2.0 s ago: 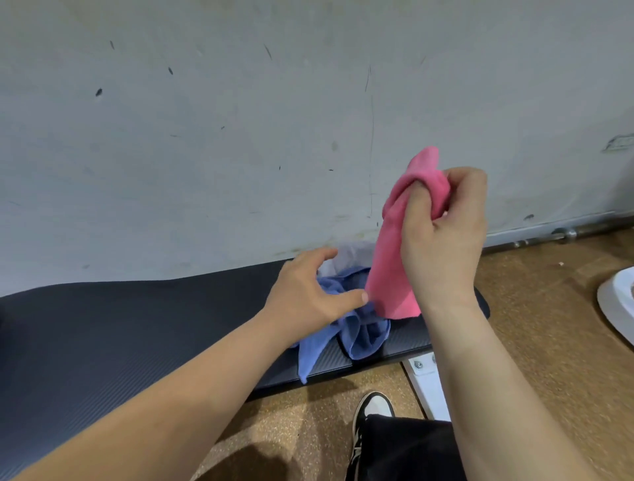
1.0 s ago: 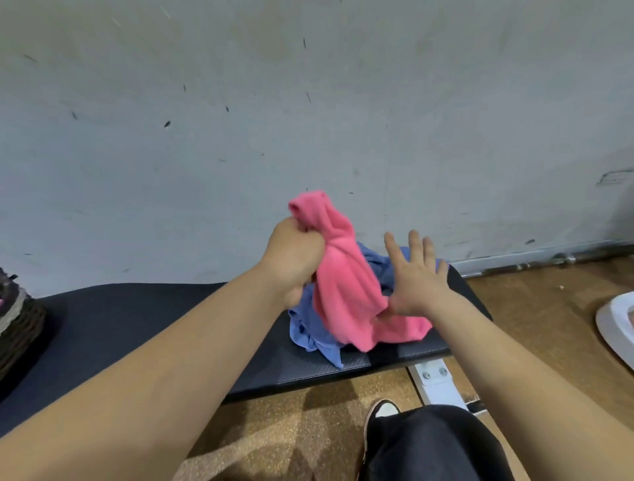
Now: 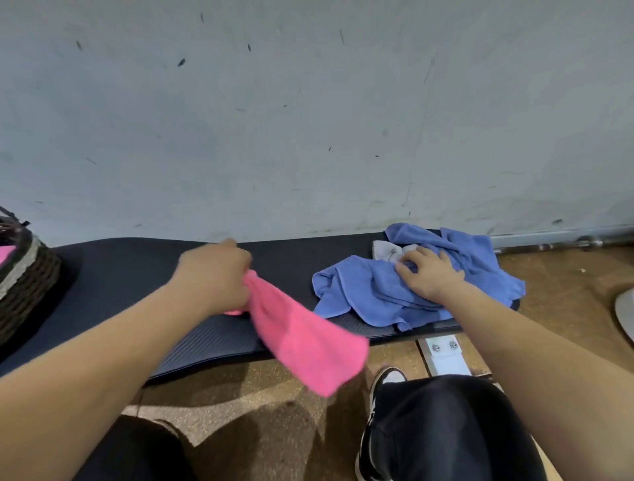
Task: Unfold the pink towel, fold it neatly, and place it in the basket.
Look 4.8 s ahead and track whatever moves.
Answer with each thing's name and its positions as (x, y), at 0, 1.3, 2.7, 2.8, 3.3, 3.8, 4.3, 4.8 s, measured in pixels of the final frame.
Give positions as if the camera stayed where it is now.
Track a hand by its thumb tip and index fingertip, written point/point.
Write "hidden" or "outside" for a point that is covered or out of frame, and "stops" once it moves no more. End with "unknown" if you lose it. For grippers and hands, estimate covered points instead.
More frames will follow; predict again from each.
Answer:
pink towel: (302, 337) (225, 314) (169, 334) (183, 325) (204, 315) (186, 305) stops
blue towel: (416, 283) (427, 268) (427, 268) (427, 268) (427, 268) (427, 279) (416, 272) (394, 263)
left hand: (249, 280)/(243, 278) (182, 319)/(181, 316) (56, 296)/(40, 287) (93, 294)/(67, 281) (152, 275)/(156, 249) (283, 339)/(273, 287) (280, 341)/(278, 283) (273, 324)/(267, 279)
right hand: (397, 262)/(402, 273) (245, 259)/(246, 266) (292, 225)/(295, 233) (288, 233)/(289, 239) (286, 238)/(287, 226) (342, 275)/(344, 278) (328, 284)/(323, 269) (295, 280)/(293, 261)

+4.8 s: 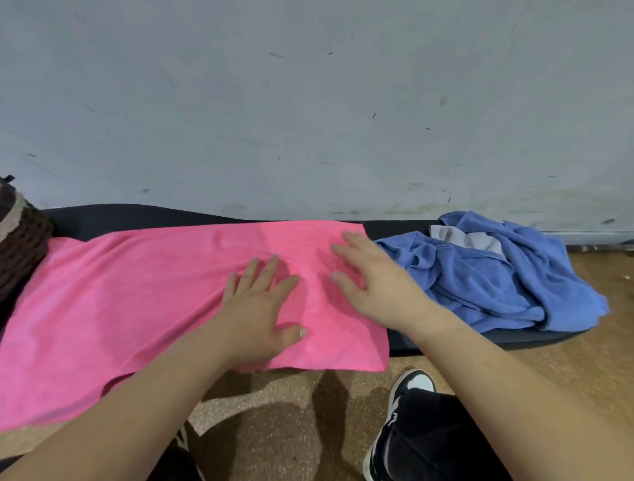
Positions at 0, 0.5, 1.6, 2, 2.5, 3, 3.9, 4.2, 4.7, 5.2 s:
pink towel: (193, 303) (193, 303) (193, 303) (193, 303) (193, 303) (193, 303) (208, 282) (257, 282) (231, 282) (191, 291)
left hand: (305, 325)/(298, 268) (262, 336)/(241, 272) (156, 276)/(131, 244) (174, 281)/(152, 246) (276, 306)/(277, 253) (397, 369)/(368, 334) (363, 311)/(356, 321) (415, 312)/(407, 321) (297, 308)/(286, 317) (96, 318)/(83, 334)
right hand: (336, 274)/(331, 248) (279, 286)/(282, 247) (218, 284)/(243, 244) (237, 284)/(249, 244) (345, 280)/(362, 248) (361, 241)/(359, 234) (365, 212)/(363, 206) (409, 197)/(409, 184) (332, 178)/(332, 181) (173, 180)/(177, 182)

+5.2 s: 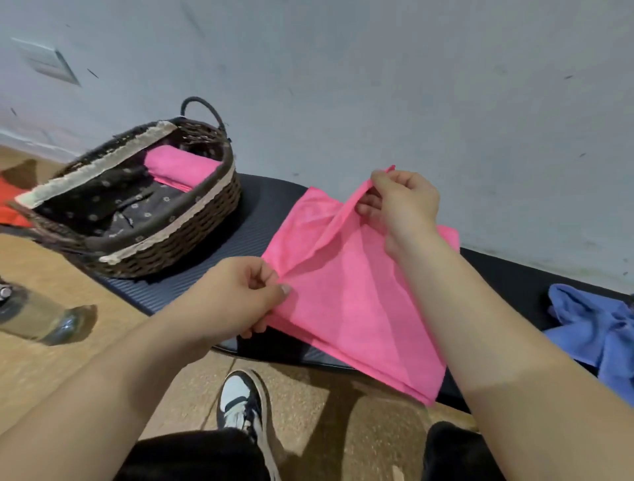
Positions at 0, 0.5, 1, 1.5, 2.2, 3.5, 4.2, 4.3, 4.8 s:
pink towel: (352, 288) (351, 284) (382, 311) (372, 321) (372, 318) (376, 300) (467, 384) (446, 350) (423, 323)
left hand: (287, 287)/(274, 298) (291, 291)/(278, 285) (310, 279)/(314, 274) (298, 304)/(282, 288) (283, 306)/(268, 306) (285, 274)/(280, 277) (377, 237)/(355, 242) (357, 236)/(356, 242) (347, 215)/(355, 221)
right hand: (374, 177)/(378, 180) (369, 260)/(386, 236) (419, 293)/(443, 306) (370, 223)/(374, 227) (362, 221)/(364, 222) (416, 179)/(418, 187) (628, 265)/(627, 274) (593, 266)/(596, 269) (517, 254)/(529, 254)

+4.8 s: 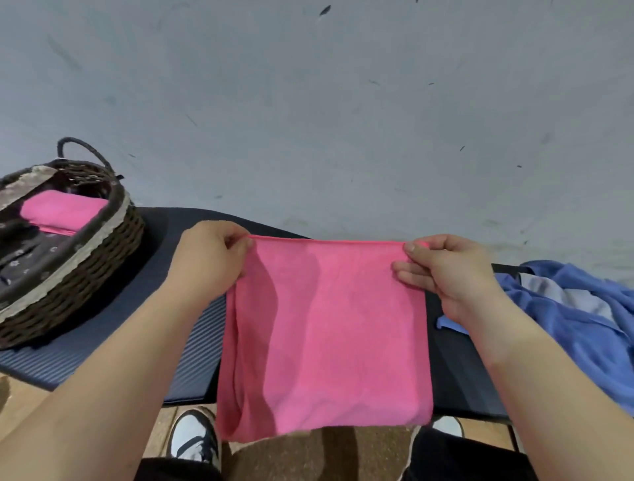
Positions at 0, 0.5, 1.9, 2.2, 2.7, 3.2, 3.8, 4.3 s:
pink towel: (329, 332) (326, 336) (322, 331) (323, 319) (325, 328) (331, 330) (324, 315) (323, 315)
left hand: (244, 238)/(253, 243) (250, 290)/(249, 298) (239, 398)/(252, 383) (231, 381)/(245, 369) (222, 368)/(236, 372) (228, 312)/(231, 318) (238, 280)/(232, 288) (257, 294)/(242, 270)
right hand: (405, 250)/(415, 248) (356, 277)/(351, 267) (329, 410)/(320, 346) (346, 407)/(332, 362) (424, 393)/(425, 406) (428, 308)/(422, 308) (398, 271)/(401, 275) (377, 269)/(381, 251)

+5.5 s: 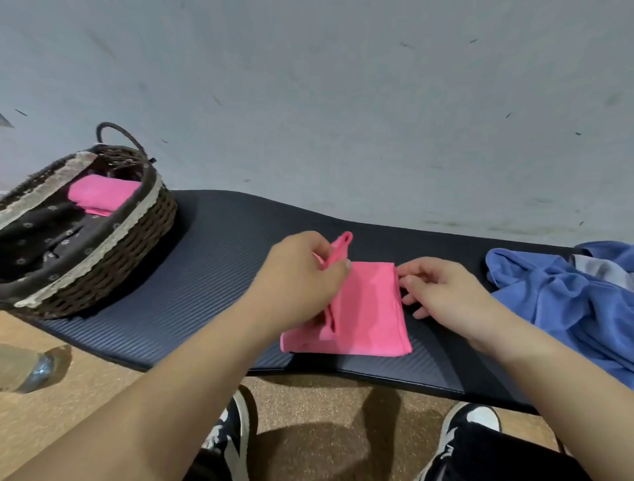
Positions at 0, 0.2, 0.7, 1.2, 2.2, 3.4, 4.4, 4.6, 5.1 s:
pink towel: (352, 309) (370, 309) (360, 305) (348, 302) (393, 304) (341, 300) outside (26, 193) (87, 205)
left hand: (347, 256)/(335, 265) (378, 267)/(369, 273) (336, 283)/(306, 268) (346, 291)/(323, 285) (396, 292)/(382, 261) (338, 320)/(341, 286) outside (19, 186)/(7, 173) (60, 200)/(59, 197)
right hand: (408, 277)/(391, 278) (409, 280)/(393, 278) (377, 298)/(380, 257) (353, 335)/(360, 264) (413, 268)/(398, 285) (367, 298)/(356, 272) (81, 178)/(104, 195) (59, 176)/(81, 188) (96, 181)/(111, 190)

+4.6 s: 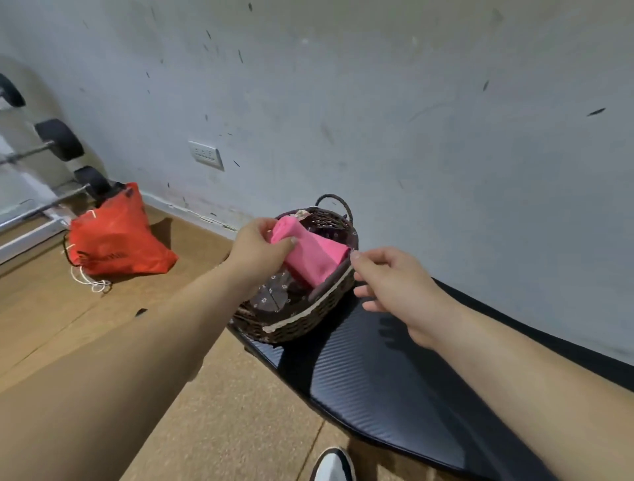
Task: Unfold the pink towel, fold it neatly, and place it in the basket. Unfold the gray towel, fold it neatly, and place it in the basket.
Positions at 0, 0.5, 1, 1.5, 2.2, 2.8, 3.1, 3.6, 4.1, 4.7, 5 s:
pink towel: (310, 251) (314, 258) (321, 256) (372, 280) hidden hidden hidden hidden hidden hidden hidden
left hand: (293, 240)/(282, 227) (289, 247)/(285, 243) (332, 264)/(309, 256) (567, 337)/(550, 323) outside outside outside outside outside outside outside
right hand: (354, 250)/(354, 258) (363, 254)/(362, 260) (393, 264)/(387, 270) (594, 356)/(574, 362) outside outside outside outside outside outside outside

